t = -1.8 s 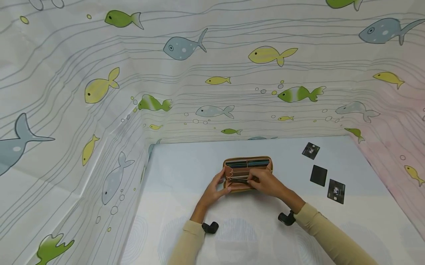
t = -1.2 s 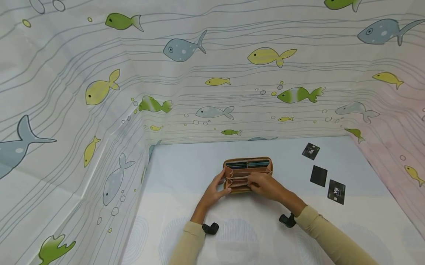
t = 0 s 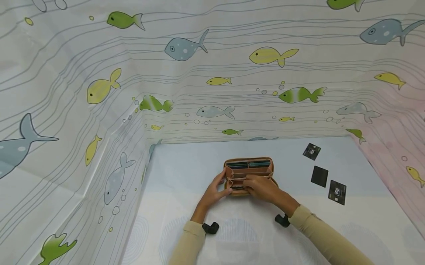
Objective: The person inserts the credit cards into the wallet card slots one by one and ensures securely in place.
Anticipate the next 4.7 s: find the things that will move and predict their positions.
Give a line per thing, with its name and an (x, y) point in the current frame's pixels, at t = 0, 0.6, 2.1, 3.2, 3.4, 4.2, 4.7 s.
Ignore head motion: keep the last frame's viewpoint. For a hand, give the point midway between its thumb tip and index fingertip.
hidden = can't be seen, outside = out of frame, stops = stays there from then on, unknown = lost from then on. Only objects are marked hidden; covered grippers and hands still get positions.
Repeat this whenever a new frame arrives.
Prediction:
right hand: (241, 191) (239, 190) (239, 189) (246, 186) (255, 179) (290, 173) (306, 172)

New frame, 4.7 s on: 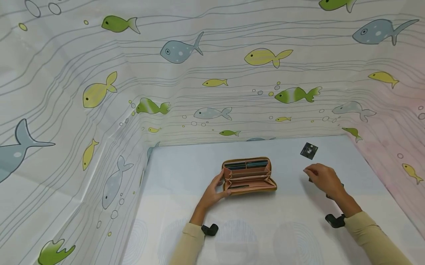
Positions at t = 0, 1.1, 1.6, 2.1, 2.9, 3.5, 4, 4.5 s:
plain black card: hidden (317, 175) (316, 174) (317, 174) (315, 172) (314, 172) (299, 166) (288, 165)
right hand: (303, 172) (318, 175) (317, 177) (318, 177) (319, 179) (320, 173) (304, 167) (292, 169)

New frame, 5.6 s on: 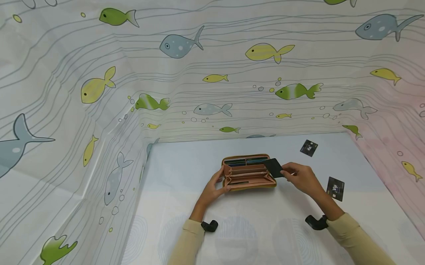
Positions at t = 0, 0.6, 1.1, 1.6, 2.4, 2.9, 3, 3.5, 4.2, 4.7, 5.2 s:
plain black card: (274, 168) (263, 171) (261, 175) (262, 178) (260, 182) (259, 184) (259, 184) (258, 184) stops
right hand: (278, 172) (268, 175) (265, 177) (265, 180) (265, 185) (265, 187) (265, 187) (264, 186) (260, 186) stops

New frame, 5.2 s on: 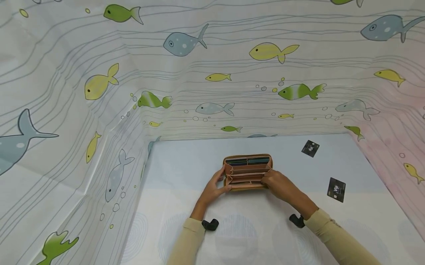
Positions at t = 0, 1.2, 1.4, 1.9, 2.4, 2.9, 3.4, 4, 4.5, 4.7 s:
right hand: (261, 186) (259, 185) (259, 185) (259, 184) (260, 182) (283, 161) (302, 151) (307, 151) (303, 151) (303, 152)

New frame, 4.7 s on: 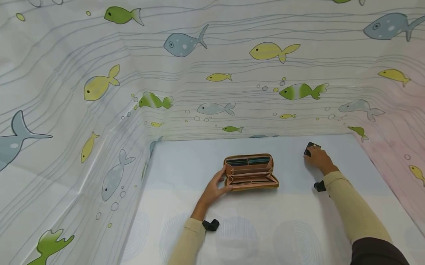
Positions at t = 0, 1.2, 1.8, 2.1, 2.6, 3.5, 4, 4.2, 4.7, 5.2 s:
black VIP card: (312, 149) (313, 156) (314, 158) (315, 158) (315, 157) (313, 155) (300, 148) (295, 149) (279, 153) (263, 164)
right hand: (305, 153) (311, 156) (317, 160) (318, 161) (320, 157) (316, 154) (303, 149) (298, 150) (282, 155) (265, 166)

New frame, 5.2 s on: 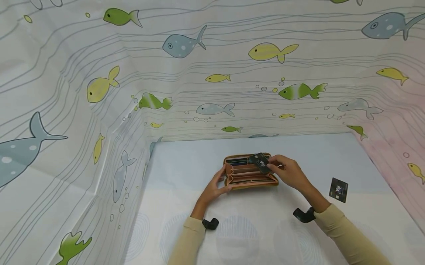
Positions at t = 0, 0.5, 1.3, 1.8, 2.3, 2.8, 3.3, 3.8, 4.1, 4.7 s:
black VIP card: (262, 163) (253, 168) (241, 174) (239, 180) (239, 182) (238, 183) stops
right hand: (264, 165) (256, 171) (245, 178) (242, 182) (243, 185) (242, 186) (241, 187) (239, 188) (235, 188) (235, 187)

